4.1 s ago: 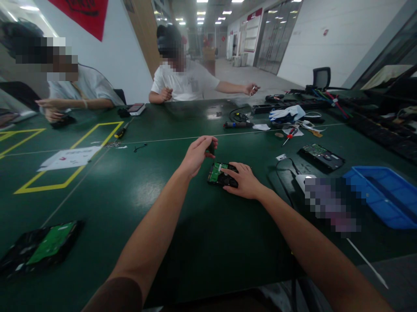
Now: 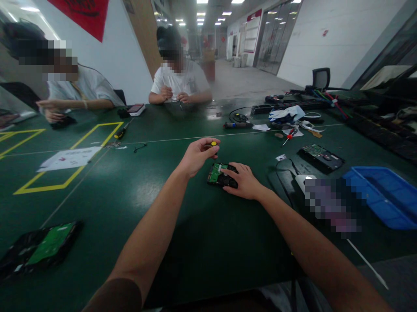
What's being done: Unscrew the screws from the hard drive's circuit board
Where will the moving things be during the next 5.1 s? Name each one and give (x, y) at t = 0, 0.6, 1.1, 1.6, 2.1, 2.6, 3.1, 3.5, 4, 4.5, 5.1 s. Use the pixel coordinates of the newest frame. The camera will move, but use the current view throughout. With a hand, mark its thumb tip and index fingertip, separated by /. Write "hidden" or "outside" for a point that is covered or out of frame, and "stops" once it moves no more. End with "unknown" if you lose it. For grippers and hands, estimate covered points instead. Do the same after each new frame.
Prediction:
left hand: (219, 148)/(220, 142) (217, 142)/(217, 142) (215, 142)/(215, 144) (212, 143)/(213, 146) (211, 143)/(214, 146) (213, 143)/(214, 144) (214, 143)/(215, 144) (211, 141)/(213, 142) (217, 141)/(220, 144) (212, 141)/(212, 144) (212, 141)/(215, 143)

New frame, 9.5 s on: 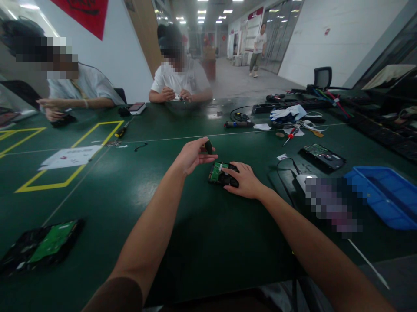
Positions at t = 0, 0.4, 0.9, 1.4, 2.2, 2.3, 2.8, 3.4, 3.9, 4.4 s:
black and yellow screwdriver: (209, 149) (210, 151) (211, 151) (209, 150) (211, 150) (210, 150) (215, 152) (216, 153) (211, 150) (219, 152)
left hand: (209, 136)/(211, 144) (212, 137)/(213, 146) (213, 139)/(217, 147) (210, 139)/(214, 145) (210, 140)/(215, 146) (209, 140)/(214, 146) (218, 140)/(220, 148) (218, 143)/(221, 150) (211, 141)/(213, 145) (221, 143)/(225, 150)

